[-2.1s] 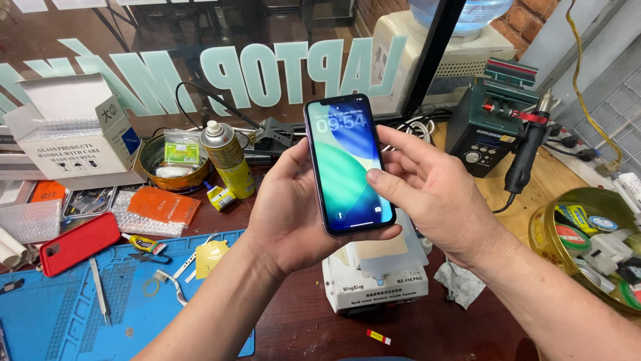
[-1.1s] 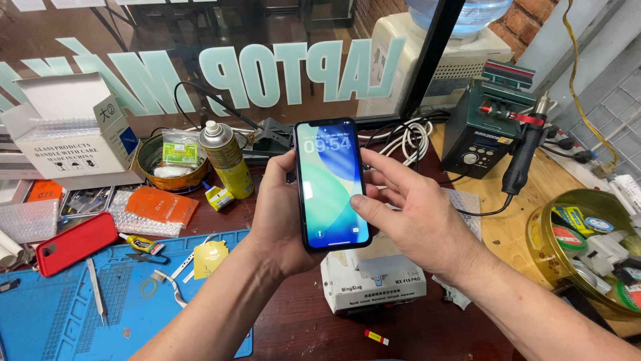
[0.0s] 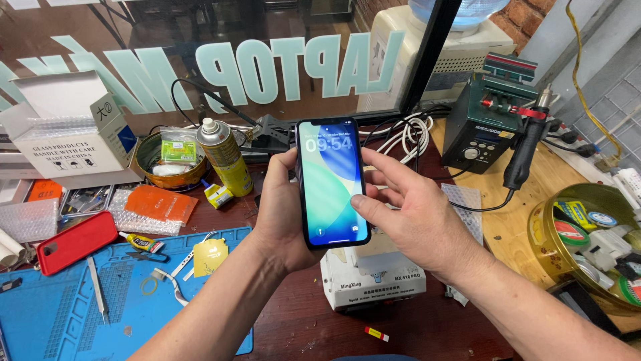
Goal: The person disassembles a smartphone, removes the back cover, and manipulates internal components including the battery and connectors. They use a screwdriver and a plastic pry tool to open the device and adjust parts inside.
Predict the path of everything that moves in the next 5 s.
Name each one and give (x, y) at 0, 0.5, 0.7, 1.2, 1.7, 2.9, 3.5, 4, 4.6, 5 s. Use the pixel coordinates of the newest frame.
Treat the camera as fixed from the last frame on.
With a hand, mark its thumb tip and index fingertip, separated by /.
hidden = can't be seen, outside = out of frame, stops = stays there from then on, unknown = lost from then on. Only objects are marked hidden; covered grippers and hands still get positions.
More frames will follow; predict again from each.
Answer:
purple-edged smartphone with black screen: (334, 183) (334, 183) (335, 184) (340, 187) (336, 185) (369, 225) (371, 223) (368, 215) stops
left hand: (295, 147)/(357, 161) (296, 148)/(359, 161) (298, 148)/(359, 159) (305, 151)/(355, 158) (306, 150)/(357, 151) (334, 231)/(327, 232) (348, 202)/(346, 198) (328, 203)/(335, 185) (325, 167)/(339, 182) (326, 165)/(343, 178)
right hand: (355, 203)/(357, 152) (356, 203)/(359, 153) (357, 204)/(359, 153) (326, 189)/(334, 137) (348, 201)/(374, 141) (405, 248)/(378, 192) (402, 202)/(397, 195) (405, 190)/(400, 189) (410, 190)/(404, 180) (396, 212)/(396, 205)

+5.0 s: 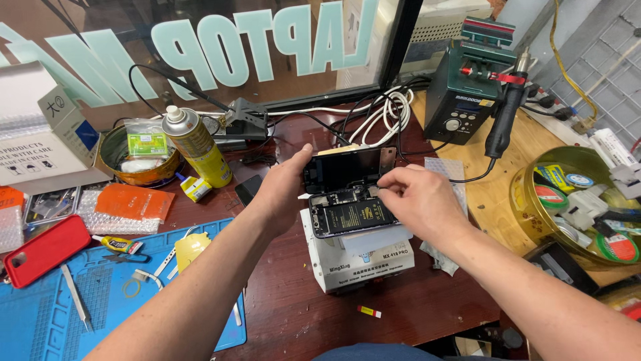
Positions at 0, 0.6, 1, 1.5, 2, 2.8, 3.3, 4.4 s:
right hand: (385, 193)/(385, 185) (355, 201)/(351, 183) (353, 201)/(347, 185) (350, 200)/(344, 190) (350, 199)/(342, 190) (357, 203)/(343, 192) (355, 201)/(342, 188) (355, 199)/(342, 193)

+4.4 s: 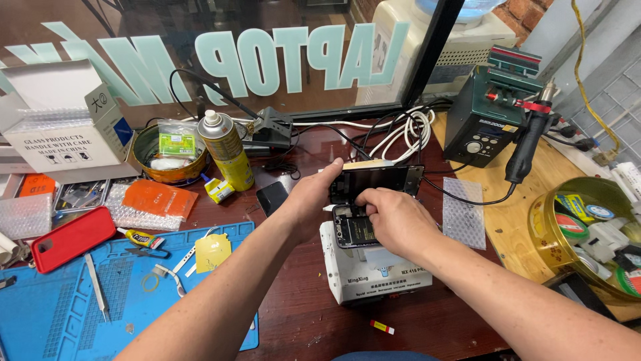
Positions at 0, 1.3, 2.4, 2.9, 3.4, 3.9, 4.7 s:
right hand: (374, 211)/(362, 204) (375, 211)/(363, 197) (373, 216)/(366, 214) (371, 217)/(369, 214) (391, 200)/(390, 195) (386, 211)/(383, 206) (383, 210)/(383, 206)

